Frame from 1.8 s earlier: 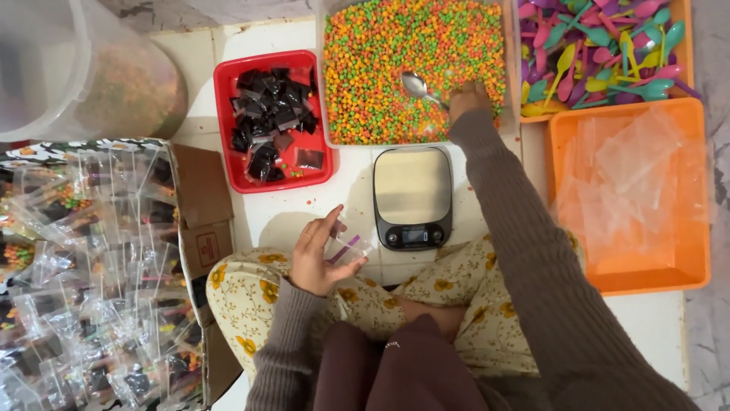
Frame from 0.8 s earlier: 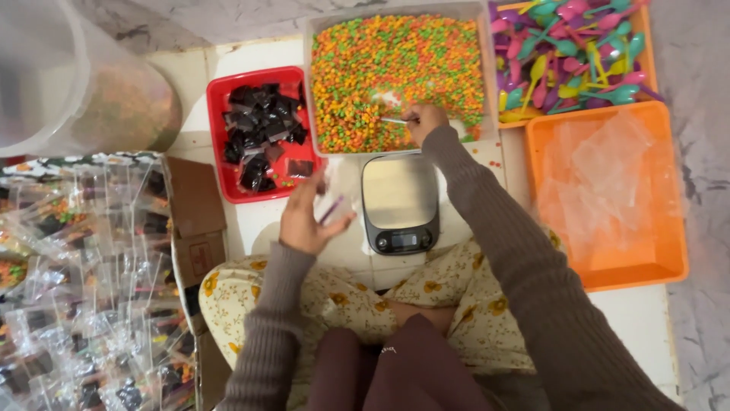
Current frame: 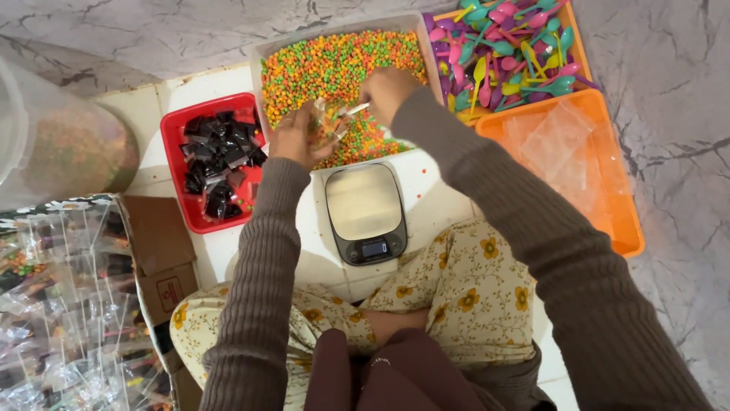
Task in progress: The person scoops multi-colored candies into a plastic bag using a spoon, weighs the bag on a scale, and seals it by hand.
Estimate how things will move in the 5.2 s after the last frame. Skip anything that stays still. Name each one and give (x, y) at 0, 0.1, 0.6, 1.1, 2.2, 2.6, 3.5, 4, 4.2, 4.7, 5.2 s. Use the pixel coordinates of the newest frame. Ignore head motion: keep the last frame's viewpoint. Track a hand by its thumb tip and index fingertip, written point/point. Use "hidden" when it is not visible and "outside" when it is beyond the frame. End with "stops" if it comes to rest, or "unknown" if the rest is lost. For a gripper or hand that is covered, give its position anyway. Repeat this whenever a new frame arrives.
metal spoon: (351, 111) (340, 115) (412, 121) (345, 151) (373, 124) (385, 113) (355, 106) (309, 123) (316, 100) (398, 124) (386, 116)
clear plastic bag with purple spoon: (326, 126) (325, 126) (287, 135) (272, 149) (309, 132) (238, 128) (283, 135) (295, 137) (280, 137) (275, 169) (294, 226)
left hand: (337, 145)/(312, 105) (337, 145)/(311, 102) (301, 155)/(271, 117) (293, 170)/(259, 130) (320, 153)/(298, 112) (254, 133)/(220, 107) (296, 154)/(264, 113) (308, 149)/(277, 112) (294, 150)/(263, 117) (296, 181)/(249, 160) (317, 233)/(275, 211)
right hand: (376, 100)/(365, 109) (363, 122)/(361, 114) (439, 116)/(444, 113) (358, 152)/(351, 149) (336, 125)/(348, 116) (420, 113)/(406, 109) (383, 101)/(371, 103) (329, 129)/(321, 116) (362, 93)/(344, 96) (417, 139)/(413, 136) (351, 195)/(343, 175)

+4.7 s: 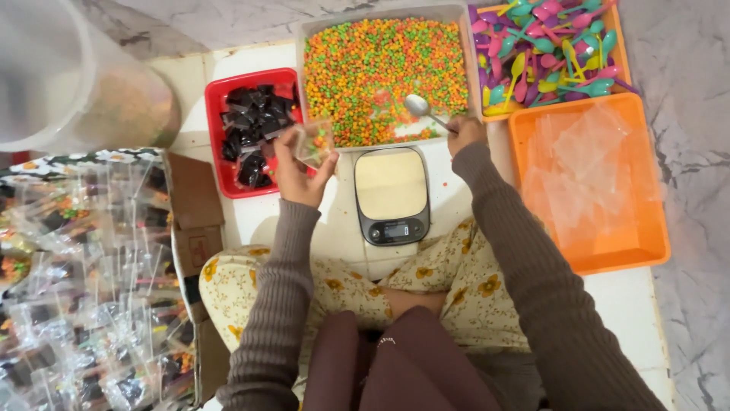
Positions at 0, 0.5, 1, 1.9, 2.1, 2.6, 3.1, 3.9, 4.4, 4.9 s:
metal spoon: (431, 115) (418, 106) stops
clear plastic bag with purple spoon: (314, 143) (327, 199) (379, 195) (394, 188) (394, 188) (390, 186) (267, 200) (253, 191) (263, 188) (281, 196)
small dark chocolate packet: hidden hidden hidden hidden hidden hidden hidden hidden (237, 147) (268, 194)
left hand: (335, 155)/(294, 129) (351, 205)/(314, 180) (332, 233)/(300, 201) (321, 226)/(309, 213) (321, 225)/(309, 213) (321, 230)/(308, 213) (297, 214)/(232, 189) (269, 198)/(209, 184) (280, 200)/(221, 183) (303, 209)/(246, 179)
right hand: (450, 132)/(446, 128) (388, 171)/(383, 150) (409, 195)/(404, 192) (449, 177)/(446, 174) (453, 177)/(449, 173) (418, 179)/(420, 177) (265, 220)/(256, 211) (284, 131)/(280, 120) (240, 137)/(225, 129) (282, 187)/(268, 195)

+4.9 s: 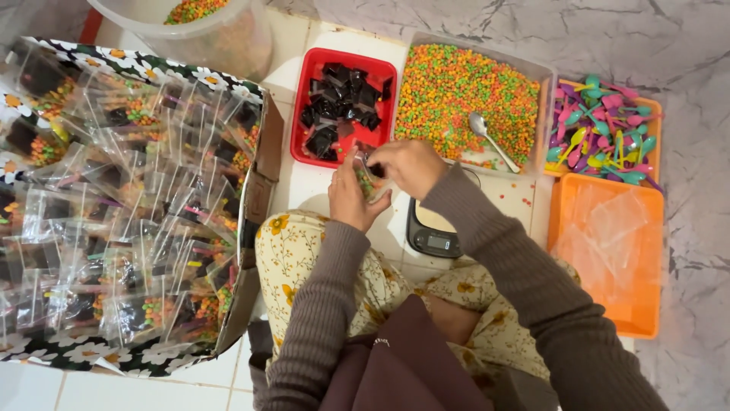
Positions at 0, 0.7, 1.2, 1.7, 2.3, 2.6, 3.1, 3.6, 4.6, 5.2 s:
clear plastic bag with purple spoon: (368, 176) (381, 197) (477, 258) (533, 305) (540, 301) (549, 306) (553, 311) (555, 309) (533, 292) (463, 248)
small dark chocolate packet: (375, 168) (387, 191) (496, 249) (559, 300) (567, 301) (577, 303) (577, 303) (577, 299) (544, 277) (465, 230)
left hand: (391, 194)/(354, 148) (403, 216)/(381, 179) (500, 260)/(498, 225) (524, 263)/(534, 269) (552, 287)/(548, 276) (557, 286)/(558, 277) (542, 282)/(547, 281) (538, 281)/(543, 275) (514, 266)/(511, 266) (461, 268)/(444, 234)
right hand: (391, 166)/(375, 169) (396, 199)/(393, 196) (497, 245)/(504, 238) (556, 311)/(561, 279) (556, 296)/(565, 272) (567, 286)/(565, 276) (567, 283)/(567, 278) (558, 279)/(559, 276) (551, 252)/(538, 259) (525, 224)/(511, 200)

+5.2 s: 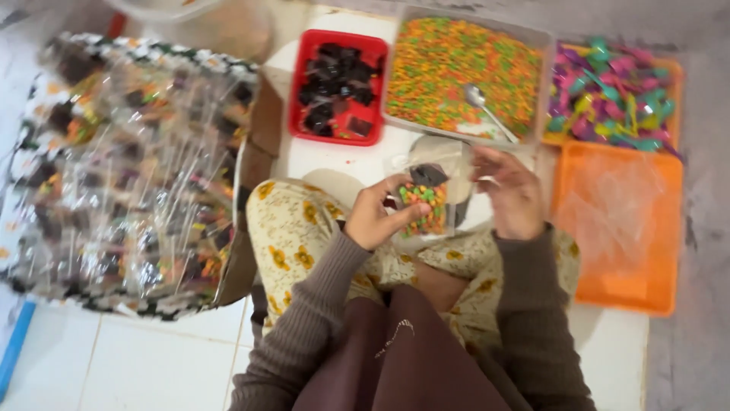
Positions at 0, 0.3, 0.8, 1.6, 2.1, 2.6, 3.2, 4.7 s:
clear plastic bag with purple spoon: (428, 194) (235, 152) (228, 131) (235, 125) (225, 107) hidden hidden hidden
small dark chocolate packet: (428, 175) (228, 147) (229, 129) (231, 123) (223, 104) hidden hidden hidden
small clear plastic bag: hidden hidden hidden hidden hidden hidden (590, 206) (496, 206)
left hand: (426, 214)/(413, 183) (250, 164)/(240, 158) (240, 145)/(223, 134) (259, 150)/(244, 131) (259, 144)/(247, 133) (346, 170)/(346, 160) (348, 169)/(347, 166) (506, 225)/(506, 182)
right hand: (488, 168)/(479, 149) (525, 158)/(521, 158) (528, 185)/(521, 186) (521, 189)/(514, 192) (519, 188)/(516, 190) (587, 222)/(588, 217) (583, 223)/(588, 199) (569, 146)/(564, 140)

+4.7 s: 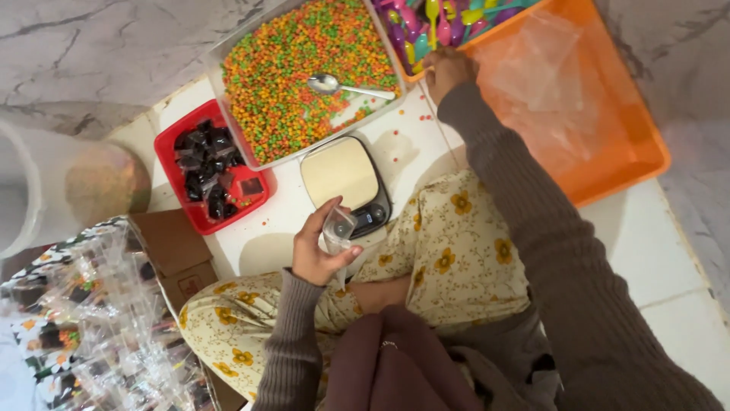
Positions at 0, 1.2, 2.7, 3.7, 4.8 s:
metal spoon: (348, 88) (348, 88) (336, 82) (303, 100) (236, 69)
small clear plastic bag: (339, 233) (295, 215) (252, 246) (229, 175) (229, 106)
left hand: (360, 245)/(337, 199) (323, 227)/(283, 178) (264, 254)/(261, 216) (263, 181)/(214, 145) (250, 110)/(214, 80)
right hand: (431, 70)/(424, 67) (330, 139)/(333, 124) (352, 87)/(355, 84) (321, 94)/(313, 93) (245, 47)/(252, 51)

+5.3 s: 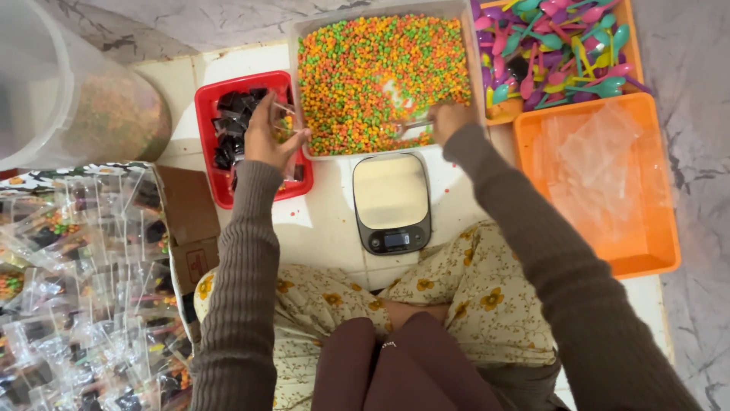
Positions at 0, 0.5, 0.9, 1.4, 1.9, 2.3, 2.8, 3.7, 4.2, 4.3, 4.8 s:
metal spoon: (413, 124) (369, 126) (405, 71) (406, 61) (387, 77) (425, 70) (420, 84) (411, 64) (388, 69) (376, 68) (398, 52)
small clear plastic bag: (285, 123) (282, 125) (336, 102) (357, 92) (365, 96) (335, 96) (321, 106) (336, 95) (359, 97) (360, 96) (329, 92)
left hand: (314, 134)/(274, 93) (309, 146)/(271, 98) (354, 117)/(325, 69) (374, 110)/(347, 62) (380, 104)/(363, 70) (352, 103)/(326, 67) (346, 114)/(309, 75) (352, 108)/(319, 66) (373, 114)/(348, 71) (376, 110)/(351, 69) (350, 97)/(326, 66)
right hand: (437, 124)/(429, 122) (386, 127)/(382, 122) (440, 63)/(431, 63) (438, 50)/(431, 53) (421, 80)/(403, 78) (454, 58)/(456, 58) (448, 87)/(441, 82) (457, 50)/(442, 56) (409, 43)/(397, 53) (385, 53)/(384, 55) (443, 62)/(431, 56)

